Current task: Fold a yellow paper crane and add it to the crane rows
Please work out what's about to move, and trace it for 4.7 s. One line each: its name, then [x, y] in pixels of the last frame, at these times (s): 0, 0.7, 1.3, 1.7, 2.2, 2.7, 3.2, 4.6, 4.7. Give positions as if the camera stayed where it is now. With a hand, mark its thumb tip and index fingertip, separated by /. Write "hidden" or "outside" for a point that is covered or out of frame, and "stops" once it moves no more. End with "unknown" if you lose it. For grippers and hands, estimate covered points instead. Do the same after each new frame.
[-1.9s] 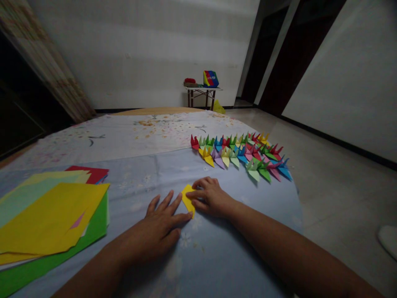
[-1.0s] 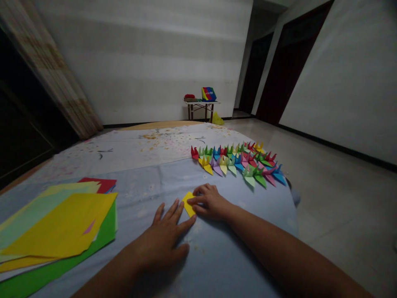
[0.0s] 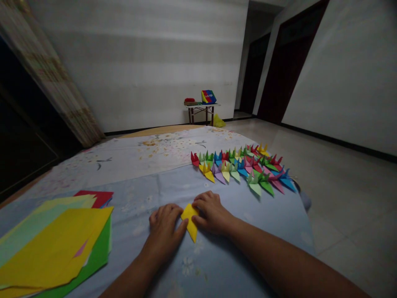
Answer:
left hand: [185, 220]/[185, 214] [190, 214]/[190, 214] [189, 213]/[189, 211] [188, 213]/[188, 211] [189, 215]/[189, 212] [187, 214]/[192, 212] [192, 218]/[188, 210] [190, 212]/[193, 216] [189, 212]/[193, 216]
right hand: [194, 220]/[192, 208] [191, 217]/[190, 206] [191, 213]/[192, 210] [193, 212]/[193, 212] stops

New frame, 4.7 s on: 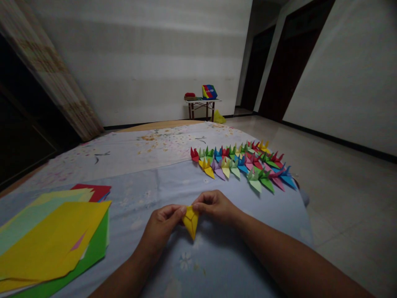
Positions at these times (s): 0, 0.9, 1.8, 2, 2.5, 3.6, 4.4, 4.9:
partly folded yellow origami paper: [191, 221] [188, 227] [187, 215] [188, 211] [189, 223] [189, 210] [187, 213] [180, 211]
left hand: [188, 208]/[191, 211] [190, 210]/[190, 215] [188, 209]/[187, 199] [190, 213]/[186, 198] [189, 206]/[192, 212] [177, 200]/[178, 198] [182, 203]/[185, 201] [175, 198]/[179, 200]
right hand: [194, 207]/[195, 210] [190, 211]/[192, 215] [191, 203]/[189, 203] [192, 199]/[192, 201] [190, 207]/[188, 207] [195, 197]/[192, 198] [184, 203]/[187, 203] [187, 207]/[188, 198]

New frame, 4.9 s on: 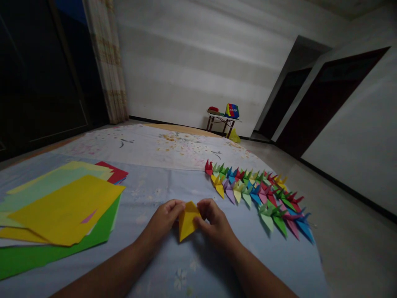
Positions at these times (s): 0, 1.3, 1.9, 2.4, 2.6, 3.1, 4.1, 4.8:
partly folded yellow origami paper: [188, 220] [185, 223] [191, 218] [190, 219] [189, 218] [189, 220] [193, 227] [197, 229]
left hand: [187, 205]/[189, 209] [182, 212]/[187, 204] [186, 208]/[193, 204] [188, 217]/[192, 206] [185, 216]/[191, 208] [187, 217]/[189, 207] [192, 217]/[192, 216] [196, 219]/[195, 222]
right hand: [195, 219]/[197, 209] [198, 226]/[194, 225] [200, 221]/[199, 220] [201, 221]/[202, 220] [202, 223]/[201, 222] [203, 218]/[202, 220] [202, 214]/[200, 214] [206, 208]/[205, 216]

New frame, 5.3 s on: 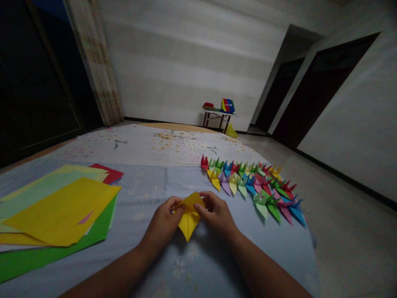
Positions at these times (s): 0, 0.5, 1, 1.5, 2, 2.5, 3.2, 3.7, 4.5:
partly folded yellow origami paper: [189, 217] [190, 217] [187, 215] [188, 216] [186, 214] [184, 214] [186, 212] [185, 212] [185, 205]
left hand: [186, 207]/[188, 208] [189, 211]/[188, 206] [187, 215]/[187, 203] [187, 219]/[189, 204] [188, 203]/[187, 202] [187, 202]/[188, 201] [194, 214]/[193, 204] [194, 214]/[191, 201] [191, 210]/[174, 186]
right hand: [196, 207]/[197, 197] [201, 208]/[197, 206] [201, 211]/[194, 206] [204, 211]/[195, 206] [195, 206]/[192, 204] [194, 208]/[191, 205] [195, 206]/[196, 207] stops

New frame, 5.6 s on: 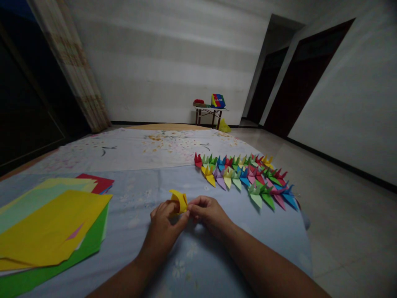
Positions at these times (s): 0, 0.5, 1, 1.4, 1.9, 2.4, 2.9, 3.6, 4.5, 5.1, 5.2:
partly folded yellow origami paper: [180, 201] [180, 200] [180, 201] [182, 204] [178, 212] [180, 213] [184, 211] [186, 216] stops
left hand: [188, 213]/[184, 212] [186, 208]/[187, 205] [189, 213]/[188, 206] [177, 200]/[160, 183] [182, 201]/[178, 199] [184, 204]/[179, 203] [191, 213]/[184, 200] [192, 220]/[188, 203] [194, 224]/[188, 201] [192, 216]/[186, 201] [191, 214]/[188, 205]
right hand: [187, 207]/[190, 208] [186, 211]/[188, 208] [189, 207]/[189, 204] [191, 205]/[191, 203] [190, 209]/[188, 206] [187, 218]/[187, 206] [190, 209]/[190, 206] [192, 204]/[195, 207] [191, 207]/[195, 211] stops

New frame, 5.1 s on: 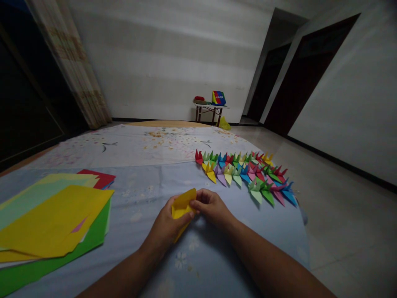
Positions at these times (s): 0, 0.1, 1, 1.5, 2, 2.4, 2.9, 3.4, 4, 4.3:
partly folded yellow origami paper: [184, 210] [186, 211] [189, 222] [186, 220] [185, 221] [184, 221] [186, 220] [185, 219] [190, 222] [191, 223]
left hand: [194, 211]/[187, 197] [193, 208]/[189, 200] [194, 213]/[192, 208] [186, 203]/[187, 204] [190, 201]/[188, 207] [191, 202]/[186, 208] [189, 201]/[185, 208] [180, 187]/[180, 192] [202, 252]/[202, 237] [204, 251]/[200, 239]
right hand: [191, 203]/[193, 201] [191, 202]/[193, 199] [189, 216]/[191, 208] [190, 219]/[186, 207] [190, 220]/[187, 208] [190, 221]/[190, 211] [190, 223]/[187, 220] [190, 221]/[187, 219] [193, 220]/[189, 220] [193, 217]/[187, 215]

